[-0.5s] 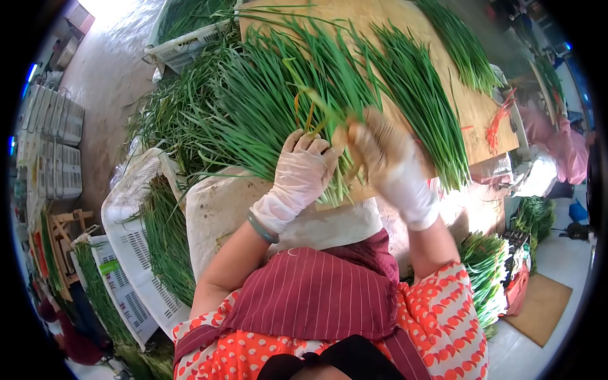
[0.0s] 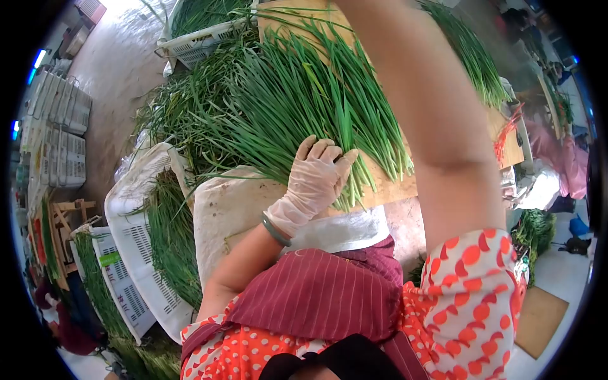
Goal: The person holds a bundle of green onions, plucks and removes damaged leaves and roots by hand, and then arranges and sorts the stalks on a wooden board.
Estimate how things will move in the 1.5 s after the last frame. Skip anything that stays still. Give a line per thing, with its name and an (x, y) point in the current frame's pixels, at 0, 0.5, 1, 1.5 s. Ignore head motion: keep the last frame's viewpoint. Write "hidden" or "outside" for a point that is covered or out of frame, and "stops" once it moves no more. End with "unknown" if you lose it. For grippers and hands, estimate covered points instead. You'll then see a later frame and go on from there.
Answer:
yellowed green onion leaf: hidden (352, 73) (367, 73) hidden

